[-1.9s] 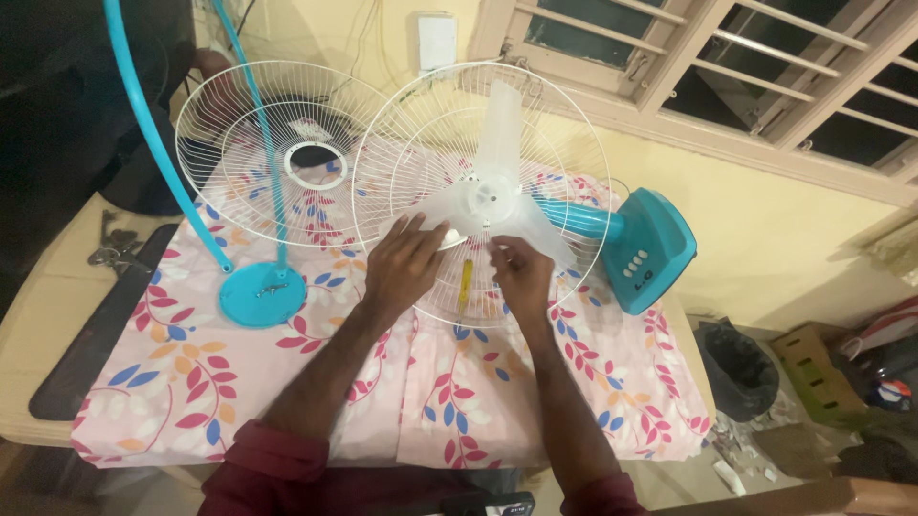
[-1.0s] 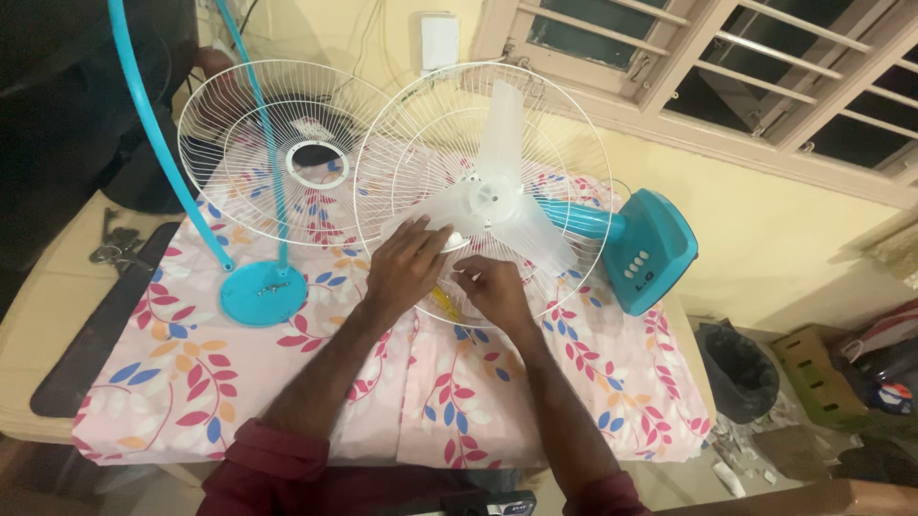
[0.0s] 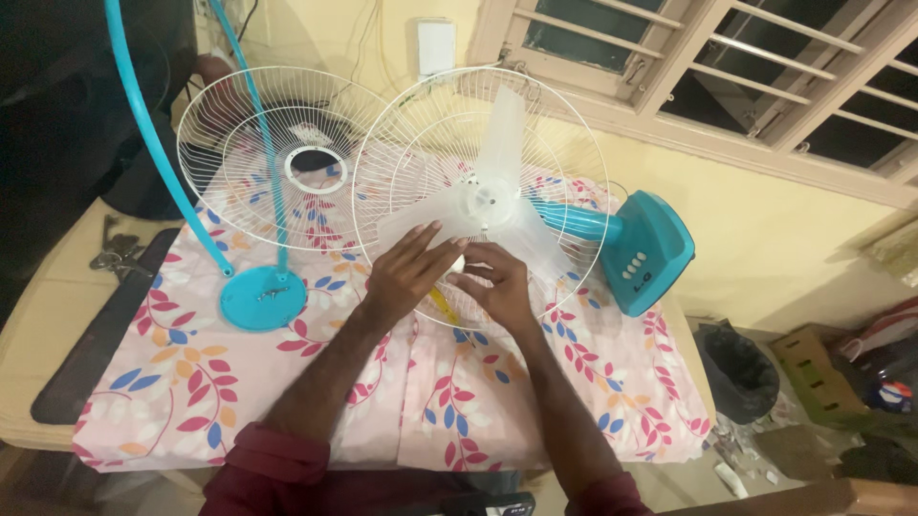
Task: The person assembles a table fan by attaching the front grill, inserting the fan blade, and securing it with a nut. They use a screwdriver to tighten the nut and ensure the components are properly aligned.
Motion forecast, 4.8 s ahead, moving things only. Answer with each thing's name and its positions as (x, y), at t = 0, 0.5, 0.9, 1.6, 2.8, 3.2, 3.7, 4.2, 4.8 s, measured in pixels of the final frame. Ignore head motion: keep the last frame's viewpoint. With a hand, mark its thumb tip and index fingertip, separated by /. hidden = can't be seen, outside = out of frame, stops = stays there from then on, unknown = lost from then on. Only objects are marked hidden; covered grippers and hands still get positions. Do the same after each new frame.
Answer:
white plastic blade nut: (456, 262) (506, 206) (492, 203) stops
left hand: (443, 263)/(460, 240) (441, 246)/(410, 204) (435, 243)/(407, 207) (450, 260)/(432, 225) (404, 228)/(391, 200) (416, 236)/(404, 204) (468, 287)/(461, 279) (468, 312)/(480, 291) (447, 273)/(435, 229)
right hand: (455, 276)/(457, 251) (506, 217)/(519, 199) (492, 217)/(505, 196) (488, 214)/(506, 198) (486, 212)/(502, 195) (487, 213)/(501, 193) (494, 217)/(497, 186) (496, 215)/(499, 185) (494, 214)/(494, 191)

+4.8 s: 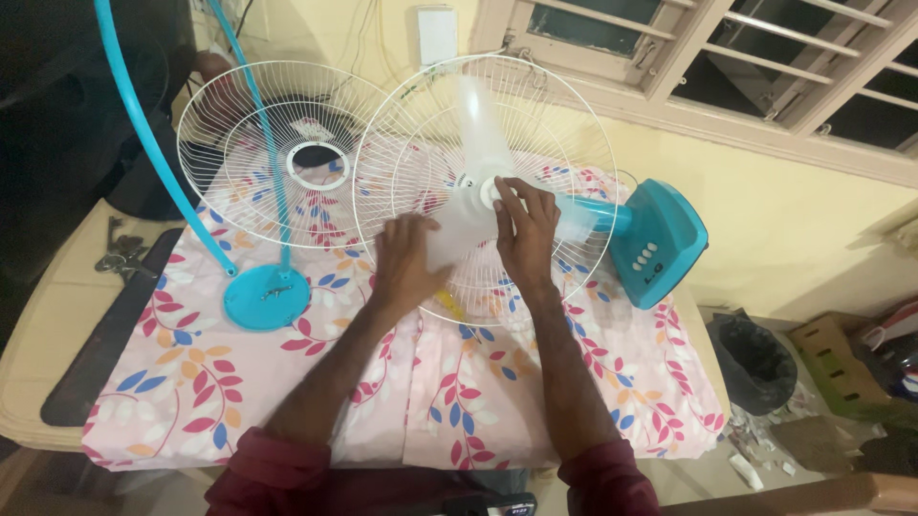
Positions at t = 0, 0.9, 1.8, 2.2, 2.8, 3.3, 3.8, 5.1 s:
white plastic blade nut: (493, 191) (494, 192) (497, 191) (495, 195) (490, 258) (486, 306) (522, 207) (497, 191)
left hand: (451, 268)/(436, 223) (431, 248)/(422, 226) (419, 240)/(415, 206) (420, 239)/(416, 206) (423, 239)/(417, 208) (421, 232)/(408, 202) (418, 234)/(399, 198) (410, 235)/(402, 204)
right hand: (497, 206)/(496, 182) (500, 206)/(495, 181) (490, 204)/(505, 178) (502, 209)/(493, 184) (494, 210)/(501, 195) (483, 310)/(478, 287) (523, 203)/(533, 200) (489, 198)/(496, 182)

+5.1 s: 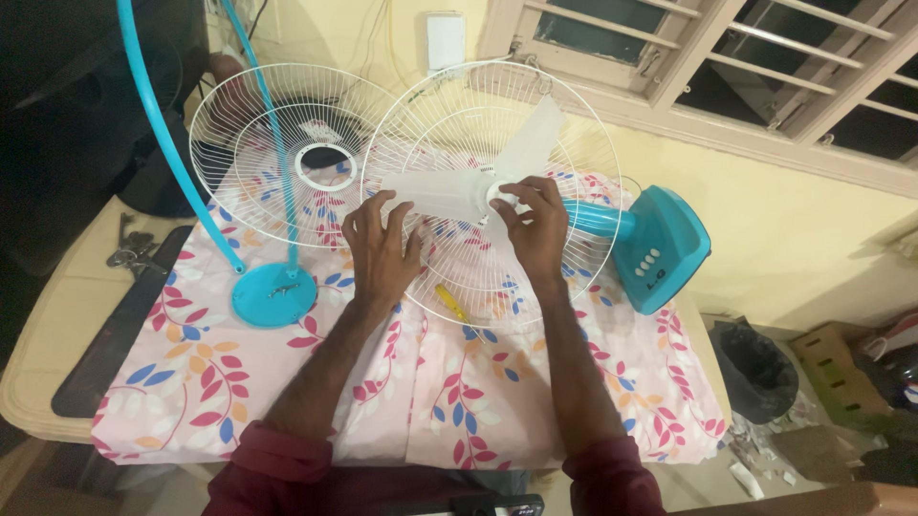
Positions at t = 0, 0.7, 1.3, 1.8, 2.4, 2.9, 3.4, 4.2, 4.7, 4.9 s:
left hand: (416, 236)/(410, 205) (416, 236)/(408, 205) (417, 235)/(409, 203) (416, 234)/(408, 205) (416, 235)/(408, 203) (416, 234)/(408, 203) (416, 234)/(407, 203) (416, 233)/(406, 202) (429, 243)/(403, 200) (434, 246)/(406, 207)
right hand: (495, 202)/(502, 186) (503, 206)/(502, 186) (502, 206)/(501, 182) (500, 206)/(493, 182) (501, 207)/(495, 186) (491, 204)/(504, 181) (498, 210)/(494, 183) (499, 209)/(517, 201) (504, 206)/(506, 185) (503, 205)/(506, 185)

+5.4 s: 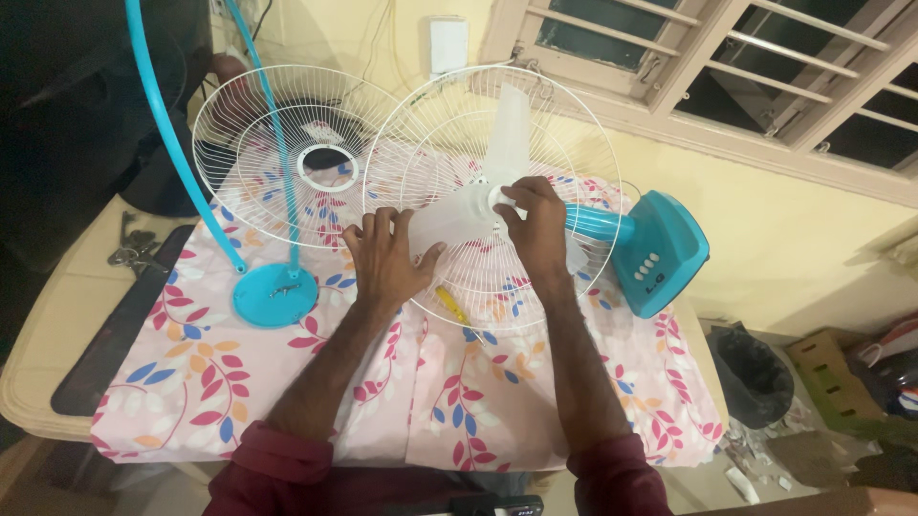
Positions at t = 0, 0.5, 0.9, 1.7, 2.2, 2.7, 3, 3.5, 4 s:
right hand: (499, 208)/(503, 190) (495, 205)/(509, 194) (489, 191)/(521, 206) (501, 210)/(508, 190) (489, 198)/(521, 207) (495, 211)/(505, 191) (490, 214)/(500, 188) (501, 215)/(497, 187) (498, 211)/(505, 189)

